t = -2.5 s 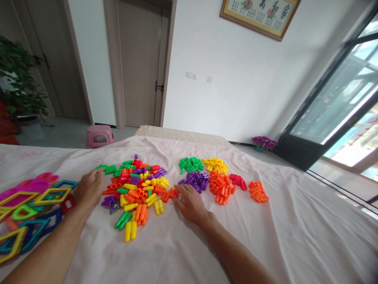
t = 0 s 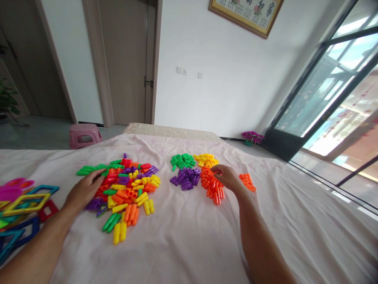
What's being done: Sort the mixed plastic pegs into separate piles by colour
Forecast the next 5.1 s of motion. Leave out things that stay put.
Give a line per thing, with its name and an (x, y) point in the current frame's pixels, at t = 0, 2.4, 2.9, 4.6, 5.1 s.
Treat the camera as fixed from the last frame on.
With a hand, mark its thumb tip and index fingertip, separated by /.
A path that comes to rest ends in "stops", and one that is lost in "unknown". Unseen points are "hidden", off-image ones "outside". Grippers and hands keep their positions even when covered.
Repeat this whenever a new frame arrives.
yellow peg: (155, 181) (198, 157) hidden hidden hidden
right hand: (218, 176)/(211, 172) (205, 156)/(202, 155) (161, 171)/(157, 168) (218, 154)/(217, 156) (175, 168)/(172, 167)

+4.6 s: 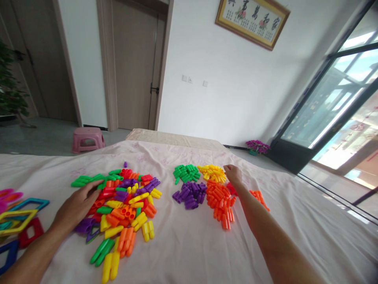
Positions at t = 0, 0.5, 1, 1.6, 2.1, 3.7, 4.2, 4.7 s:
yellow peg: (156, 193) (156, 193) (157, 192) (202, 165) (202, 167) hidden hidden hidden
right hand: (225, 167)/(224, 169) (178, 183)/(175, 181) (161, 197)/(158, 191) (205, 164)/(204, 163) (206, 164)/(205, 163) (221, 181)/(219, 178) (219, 199)/(217, 197) (215, 197)/(210, 195)

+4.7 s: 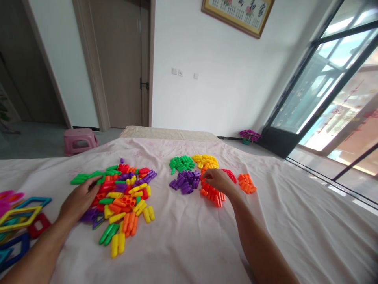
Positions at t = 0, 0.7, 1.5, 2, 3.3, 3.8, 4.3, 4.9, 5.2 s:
yellow peg: (149, 214) (148, 216) (194, 159) (196, 158) hidden hidden hidden hidden hidden
yellow peg: hidden (139, 189) (139, 189) (139, 189) (136, 191) (178, 150) (192, 151) hidden hidden
right hand: (208, 181)/(203, 180) (146, 228)/(145, 215) (195, 159)/(192, 157) (201, 158)/(199, 157) (138, 191)/(134, 189) (179, 150)/(179, 149) (194, 149)/(195, 151) (198, 151)/(199, 152) (184, 151)/(182, 150)

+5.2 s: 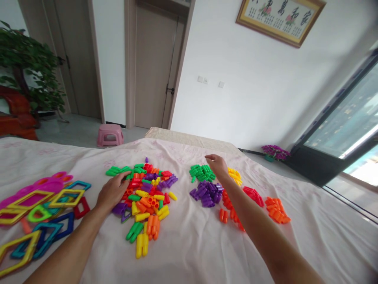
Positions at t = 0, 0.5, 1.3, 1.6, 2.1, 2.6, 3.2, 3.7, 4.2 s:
purple triangle tile: (126, 215) hidden hidden hidden hidden hidden (102, 188) hidden hidden
left hand: (128, 179)/(130, 173) (139, 181)/(141, 175) (135, 184)/(137, 179) (134, 192)/(137, 184) (127, 223)/(131, 207) (130, 210)/(130, 204) (110, 189)/(108, 183) (131, 194)/(131, 181) (142, 190)/(147, 185)
right hand: (208, 161)/(206, 159) (175, 203)/(172, 195) (178, 206)/(174, 198) stops

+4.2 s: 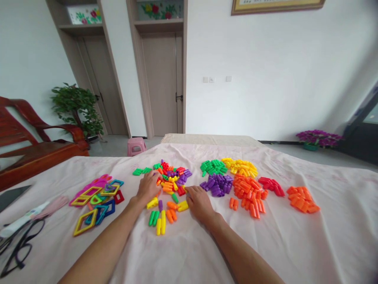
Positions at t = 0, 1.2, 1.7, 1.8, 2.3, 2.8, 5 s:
green pegs: (141, 171) (141, 171) (148, 173) (149, 173) (156, 175) stops
left hand: (158, 184)/(162, 180) (164, 177)/(163, 178) unknown
right hand: (189, 196)/(184, 190) (189, 195)/(184, 189) (189, 195)/(184, 189) (190, 195)/(184, 188) (190, 195)/(184, 189) (190, 195)/(184, 190) (213, 184)/(207, 183)

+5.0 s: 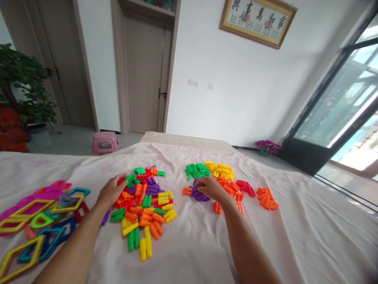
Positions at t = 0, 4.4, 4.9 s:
right hand: (200, 189)/(194, 188) (223, 164)/(221, 161) (170, 219)/(167, 208)

